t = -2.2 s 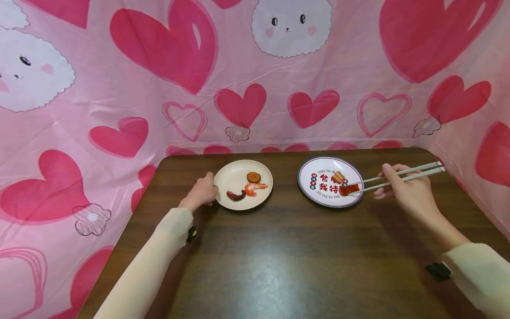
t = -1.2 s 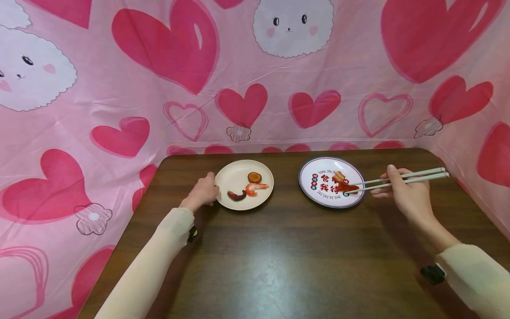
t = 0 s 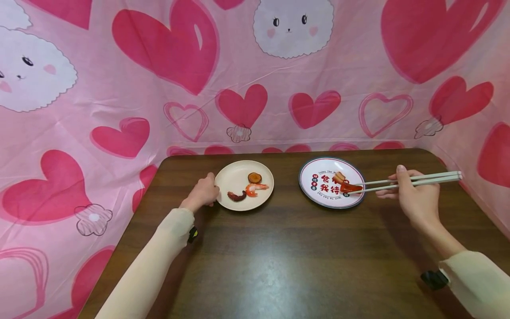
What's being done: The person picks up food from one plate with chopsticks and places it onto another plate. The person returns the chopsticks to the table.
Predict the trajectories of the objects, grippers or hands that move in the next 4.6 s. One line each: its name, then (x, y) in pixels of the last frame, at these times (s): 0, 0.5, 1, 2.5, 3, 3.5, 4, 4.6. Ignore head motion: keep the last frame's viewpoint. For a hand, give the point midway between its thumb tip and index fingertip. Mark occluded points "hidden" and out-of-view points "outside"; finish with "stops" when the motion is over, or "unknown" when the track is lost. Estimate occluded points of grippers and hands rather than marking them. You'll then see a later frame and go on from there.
red glazed meat slice: (351, 188) (346, 192) (344, 192) (344, 191) (344, 190) (343, 187) (342, 184) (338, 182)

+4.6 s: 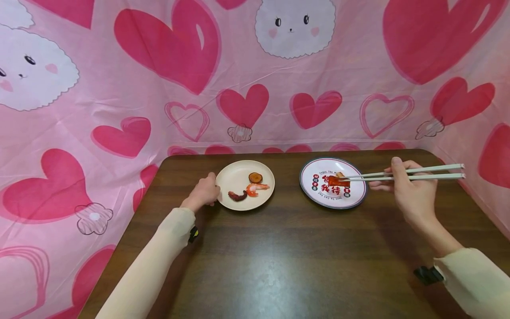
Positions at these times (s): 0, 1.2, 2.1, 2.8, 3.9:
pair of pale green chopsticks: (403, 175) (376, 167) (352, 162) (335, 161) (309, 161)
red glazed meat slice: (339, 182) (317, 179) (298, 174) (286, 174) (268, 176)
right hand: (392, 165) (365, 159) (341, 153) (326, 152) (302, 151)

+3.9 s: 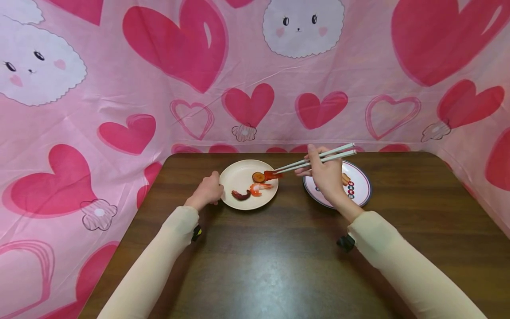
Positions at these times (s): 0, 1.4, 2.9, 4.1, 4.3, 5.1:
pair of pale green chopsticks: (314, 161) (283, 164) (269, 172) (270, 174) (270, 174) (273, 172)
red glazed meat slice: (273, 175) (251, 181) (238, 186) stops
right hand: (307, 152) (275, 156) (262, 164) (263, 167) (264, 167) (267, 164)

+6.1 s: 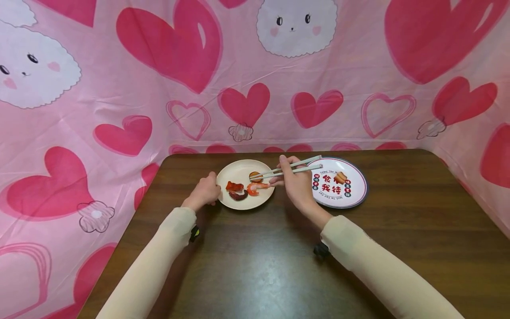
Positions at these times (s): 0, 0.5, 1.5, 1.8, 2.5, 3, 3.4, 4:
pair of pale green chopsticks: (287, 170) (293, 169) (311, 168) (317, 168) (333, 168) (346, 166) (361, 166) (381, 167)
right hand: (279, 162) (287, 161) (304, 160) (310, 161) (328, 159) (341, 156) (355, 154) (374, 156)

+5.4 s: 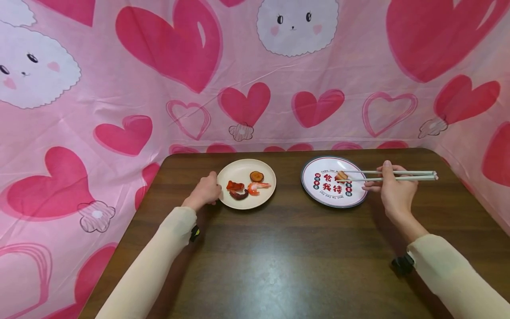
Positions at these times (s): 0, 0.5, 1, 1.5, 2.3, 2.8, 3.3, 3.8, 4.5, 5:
striped tan pork belly piece: (342, 176) (342, 176) (342, 176) (343, 177) (341, 177) (339, 179) (338, 181) (337, 179) (334, 177) (332, 176)

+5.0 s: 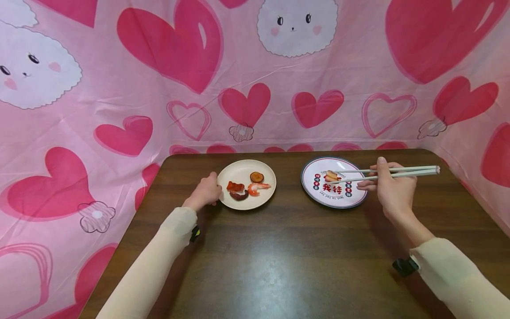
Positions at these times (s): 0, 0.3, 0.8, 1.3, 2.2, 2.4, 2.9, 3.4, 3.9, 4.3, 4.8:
pair of pale green chopsticks: (385, 175) (383, 172) (376, 171) (366, 169) (343, 166) (337, 166) (328, 162) (318, 163) (305, 161) (297, 162) (287, 161)
striped tan pork belly piece: (331, 176) (329, 175) (323, 175) (314, 176) (296, 176) (292, 177) (285, 174) (277, 174) (268, 173) (261, 175) (254, 175)
right hand: (378, 161) (377, 159) (369, 158) (358, 157) (335, 156) (330, 156) (321, 153) (310, 152) (298, 151) (290, 151) (280, 152)

